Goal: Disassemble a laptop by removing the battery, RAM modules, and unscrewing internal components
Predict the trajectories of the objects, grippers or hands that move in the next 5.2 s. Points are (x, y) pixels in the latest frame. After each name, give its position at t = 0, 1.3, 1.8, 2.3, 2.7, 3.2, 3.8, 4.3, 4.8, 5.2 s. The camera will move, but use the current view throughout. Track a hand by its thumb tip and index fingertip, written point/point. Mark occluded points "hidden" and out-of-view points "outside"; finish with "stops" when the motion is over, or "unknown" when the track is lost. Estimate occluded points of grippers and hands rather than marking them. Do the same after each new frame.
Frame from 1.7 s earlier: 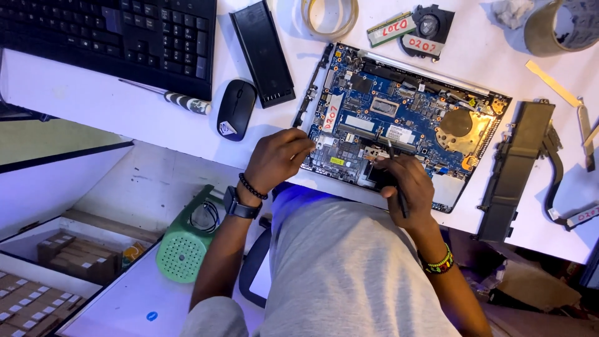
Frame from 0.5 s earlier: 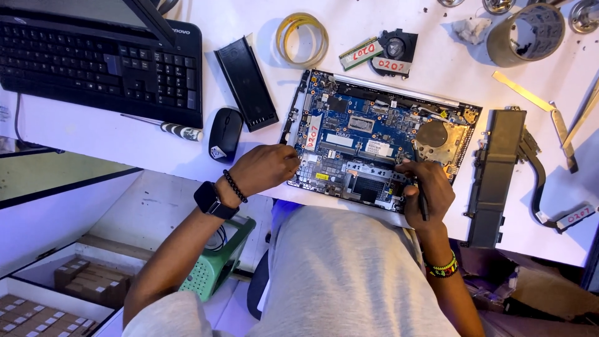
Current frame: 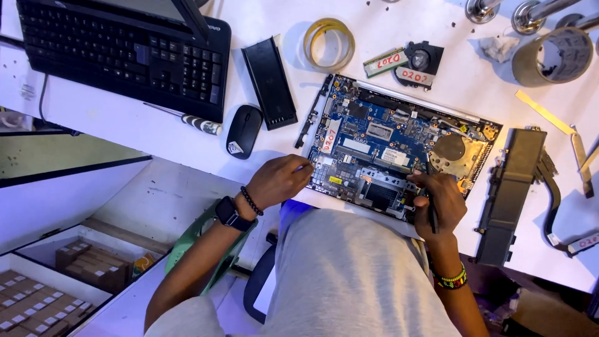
black tweezers: (431, 199) (430, 199) (430, 198) (429, 198) (431, 197) (430, 201) (416, 197) (455, 183) (442, 209) (446, 226)
left hand: (311, 174)/(311, 168) (312, 169)/(312, 167) (312, 170)/(309, 168) (310, 169)/(310, 167) (306, 165)/(308, 166) (306, 169)/(309, 166) (317, 172)/(319, 158) (333, 164)/(335, 146) (341, 170)/(344, 161) (387, 181)/(391, 172)
right hand: (414, 205)/(415, 175) (411, 205)/(411, 176) (412, 204)/(410, 175) (411, 203)/(410, 175) (413, 203)/(412, 175) (412, 195)/(419, 176) (403, 185)/(398, 174) (430, 166)/(442, 154) (431, 196)/(451, 187) (449, 211)/(448, 206)

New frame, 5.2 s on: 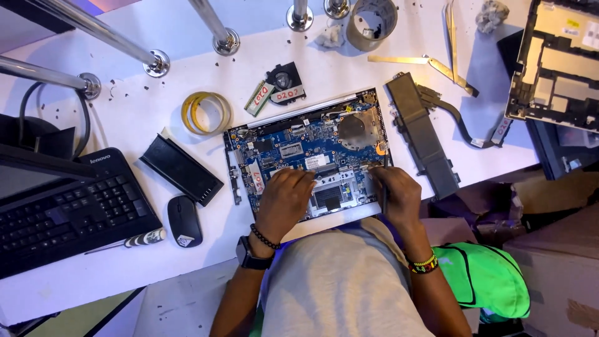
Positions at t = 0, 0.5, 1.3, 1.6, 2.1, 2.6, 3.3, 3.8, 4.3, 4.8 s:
black tweezers: (386, 187) (416, 156) (388, 126) stops
left hand: (315, 184)/(314, 174) (368, 169)/(364, 159) (368, 170)/(367, 166) (364, 161)/(364, 157) (367, 162)/(364, 158) (363, 157)/(365, 154) stops
right hand: (374, 176)/(371, 173) (400, 149)/(400, 146) (411, 127)/(396, 105) (373, 170)/(374, 156) (369, 170)/(377, 163) (365, 166)/(369, 162) stops

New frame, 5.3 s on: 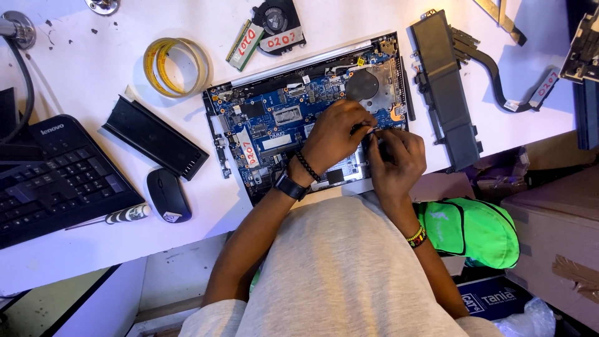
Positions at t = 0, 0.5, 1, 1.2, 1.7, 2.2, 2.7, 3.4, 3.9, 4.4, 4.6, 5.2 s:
black tweezers: (407, 89) (407, 89) (407, 89) (407, 89) (407, 89) (407, 89) (407, 89) (407, 89) (407, 89) (407, 89) (407, 89) (478, 123)
left hand: (372, 127)/(373, 123) (371, 128)/(374, 126) (368, 127)/(375, 130) (367, 126)/(375, 130) (366, 130)/(375, 132) (359, 133)/(371, 138) (371, 138)/(376, 132) (391, 155)/(387, 150) (374, 162)/(378, 142) (293, 190)/(287, 178) (290, 190)/(285, 178) (302, 137)/(298, 122)
right hand: (375, 134)/(378, 133) (374, 134)/(382, 133) (375, 133)/(381, 135) (375, 136)/(384, 135) (376, 136)/(385, 136) (380, 136)/(388, 136) (415, 136)/(428, 138) (419, 109)/(422, 102) (439, 105)/(434, 95) (415, 97)/(420, 83) (413, 101)/(423, 76) (450, 112)/(470, 95)

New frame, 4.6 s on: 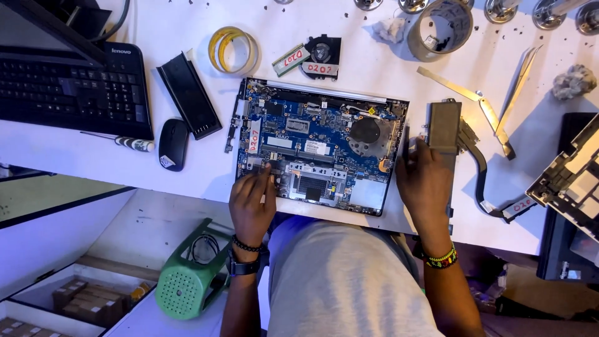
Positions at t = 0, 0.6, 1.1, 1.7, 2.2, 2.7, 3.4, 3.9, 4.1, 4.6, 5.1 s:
black tweezers: (406, 150) (430, 188) (409, 136) (405, 101) stops
thin white antenna cable with tag: (358, 109) (358, 109) (354, 99) stops
left hand: (269, 178)/(268, 165) (296, 139)/(298, 126) (340, 102)/(348, 98) (339, 99)/(342, 99) (348, 123)/(353, 114) (347, 127)/(351, 118) (347, 143)/(350, 132) (344, 141)/(349, 128) (341, 144)/(348, 126) (343, 141)/(350, 122) (343, 138)/(349, 122)
right hand: (399, 158)/(414, 142) (411, 165)/(433, 161) (412, 135)/(401, 117) (358, 114)/(357, 108) (361, 106)/(361, 102) (357, 108)/(361, 107) (362, 114)/(360, 107) (363, 110)/(358, 106) (361, 108)/(357, 104) stops

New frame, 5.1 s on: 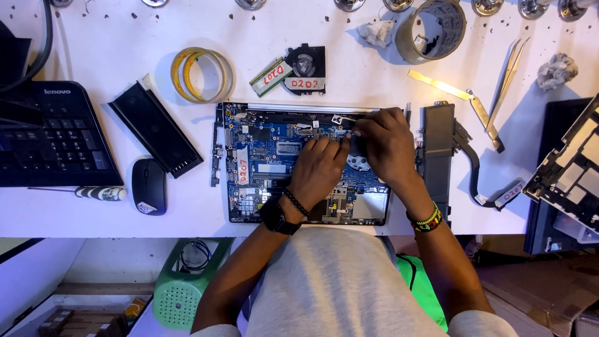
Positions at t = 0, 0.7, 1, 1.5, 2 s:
left hand: (342, 158)/(347, 142) (342, 158)/(344, 149) (342, 157)/(343, 151) (342, 157)/(339, 158) (340, 160)/(338, 157)

